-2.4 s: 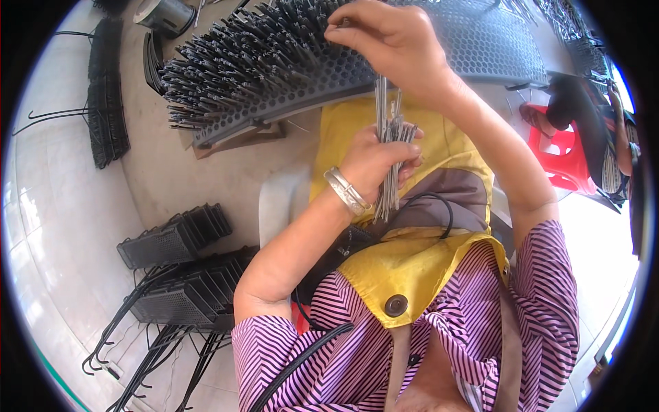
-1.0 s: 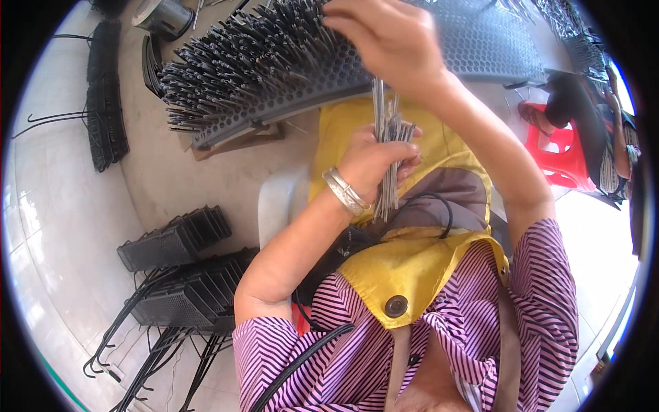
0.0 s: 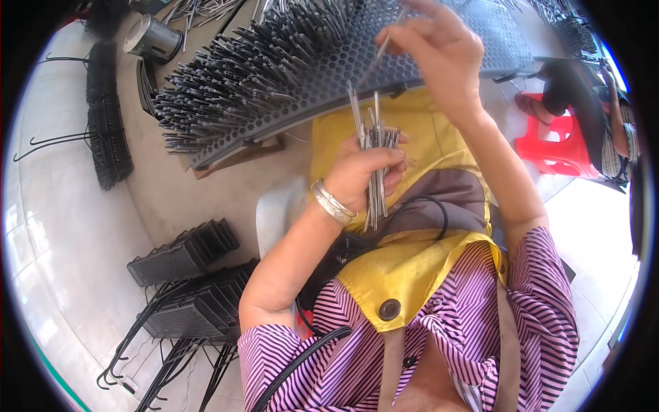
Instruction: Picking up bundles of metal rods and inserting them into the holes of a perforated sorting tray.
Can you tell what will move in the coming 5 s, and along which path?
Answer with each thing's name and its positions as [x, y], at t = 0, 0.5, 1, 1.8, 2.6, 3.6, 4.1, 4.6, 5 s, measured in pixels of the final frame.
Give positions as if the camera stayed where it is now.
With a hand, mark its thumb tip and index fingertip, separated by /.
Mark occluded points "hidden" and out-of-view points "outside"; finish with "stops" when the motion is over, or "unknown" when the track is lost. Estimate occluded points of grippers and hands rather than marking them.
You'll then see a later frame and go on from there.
large bundle of metal rods: [376, 168] [377, 167] [379, 167] [377, 171] [378, 171] [379, 171] [375, 166] [385, 162] [400, 198]
thin metal rod: [378, 56] [336, 36] hidden hidden hidden hidden hidden hidden hidden
thin metal rod: [355, 111] [356, 110] [356, 108] [361, 36] [348, 33] hidden hidden hidden hidden
right hand: [393, 31]/[398, 7] [337, 19]/outside [340, 44]/[321, 27] [380, 11]/[384, 14] [360, 22]/[360, 20] [339, 36]/[342, 31] [330, 45]/[343, 44] [368, 57]/[365, 53] [379, 136]/[379, 142]

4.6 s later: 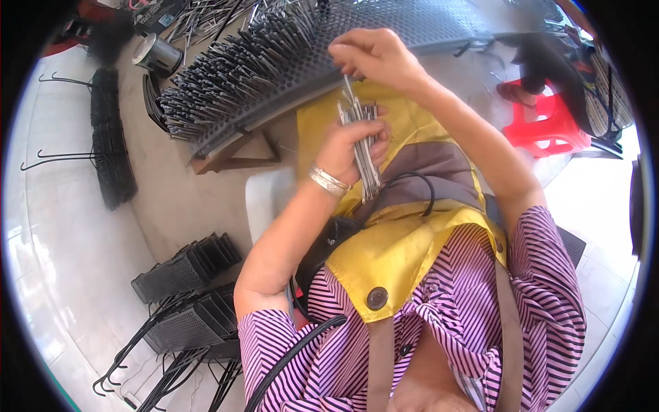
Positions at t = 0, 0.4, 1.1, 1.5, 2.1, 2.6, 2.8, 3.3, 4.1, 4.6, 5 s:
large bundle of metal rods: [361, 144] [380, 175] [363, 168] [347, 177] [343, 179] [337, 179] [338, 178] [342, 171] [341, 173] [321, 167] [331, 167]
small bunch of metal rods: hidden hidden hidden [367, 159] [369, 166] [372, 162] [374, 141] [366, 138] [366, 154] [352, 76] [331, 35]
left hand: [376, 123]/[383, 112] [398, 163]/[399, 154] [383, 163]/[384, 154] [370, 170]/[372, 156] [364, 176]/[365, 160] [354, 173]/[353, 165] [356, 170]/[359, 163] [364, 167]/[364, 157] [360, 167]/[364, 163] [333, 156]/[338, 157] [344, 157]/[349, 157]
right hand: [330, 50]/[330, 50] [345, 112]/[354, 126] [370, 141]/[370, 149] [364, 145]/[364, 153] [365, 154]/[362, 150] [369, 148]/[367, 147] [371, 124]/[369, 124] [366, 118]/[360, 119] [363, 137]/[364, 139] [374, 50]/[368, 51] [343, 20]/[341, 22]

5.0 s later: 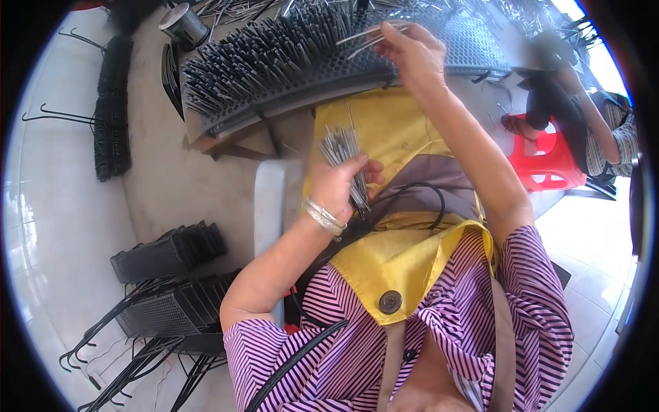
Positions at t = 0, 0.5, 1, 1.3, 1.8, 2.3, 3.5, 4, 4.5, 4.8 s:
large bundle of metal rods: [348, 165] [349, 165] [346, 161] [345, 161] [348, 158] [349, 151] [348, 158] [351, 167] [343, 163] [339, 162]
small bunch of metal rods: [371, 37] [352, 34] hidden hidden hidden hidden hidden hidden hidden hidden
right hand: [386, 26]/[382, 28] [357, 27]/[354, 23] [334, 30]/[343, 27] [329, 24]/[338, 20] [325, 26]/[339, 29] [331, 18]/[338, 16] [364, 99]/[360, 111] [362, 135]/[361, 138] [378, 106]/[377, 103] [384, 96]/[381, 92]

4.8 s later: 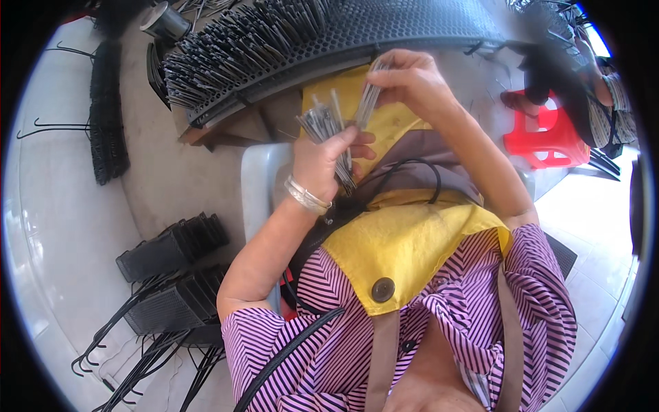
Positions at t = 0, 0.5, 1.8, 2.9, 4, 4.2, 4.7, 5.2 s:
small bunch of metal rods: [371, 93] [340, 14] [327, 21] hidden hidden hidden hidden hidden
right hand: [373, 71]/[371, 67] outside [333, 15]/[329, 8] [290, 12]/[295, 6] [293, 13]/[303, 11] [293, 16]/[304, 15] outside [289, 10]/[290, 5]

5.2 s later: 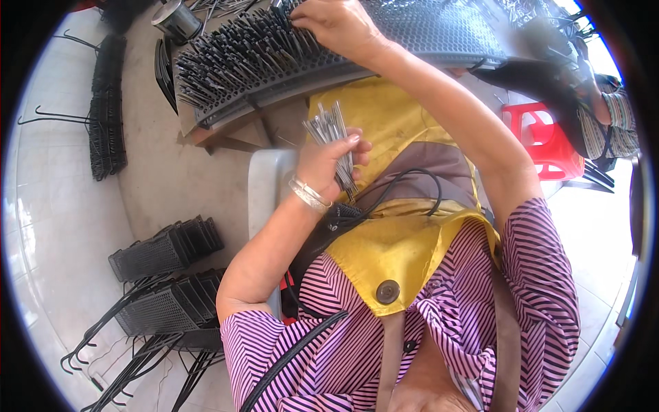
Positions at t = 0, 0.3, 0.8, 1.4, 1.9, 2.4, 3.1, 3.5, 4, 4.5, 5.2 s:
small bunch of metal rods: hidden hidden hidden hidden [371, 111] [349, 34] [344, 36] [337, 37] [332, 41] hidden hidden
right hand: [302, 19]/[303, 14] outside [330, 18]/[333, 15] [348, 124]/[348, 126] [367, 100]/[368, 102] [359, 18]/[359, 20] [355, 20]/[355, 22] [343, 26]/[344, 23] [337, 30]/[338, 25] [316, 40]/[319, 34] [311, 26]/[314, 20]

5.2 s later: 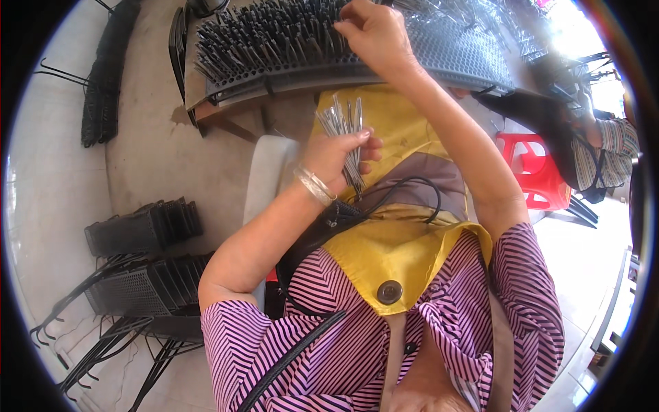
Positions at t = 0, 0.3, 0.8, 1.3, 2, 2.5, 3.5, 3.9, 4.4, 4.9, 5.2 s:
small bunch of metal rods: hidden hidden hidden [379, 102] [356, 36] hidden hidden hidden hidden hidden hidden
small bunch of metal rods: hidden hidden hidden hidden hidden hidden [373, 128] [383, 42] hidden hidden hidden
left hand: [363, 132]/[370, 132] [361, 129]/[367, 129] [363, 125]/[370, 123] [350, 127]/[359, 128] [356, 127]/[366, 128] [359, 126]/[368, 126] [368, 126]/[383, 129] [358, 129]/[370, 130] [361, 130]/[373, 131] [363, 131]/[375, 132] [371, 136]/[383, 137]
right hand: [344, 20]/[348, 16] [354, 20]/[358, 15] [362, 82]/[367, 79] [392, 76]/[386, 77] [362, 30]/[363, 24] [345, 28]/[351, 31] [373, 101]/[373, 107] [404, 21]/[396, 22] [358, 17]/[360, 19] [350, 25]/[355, 16] [362, 98]/[362, 100]

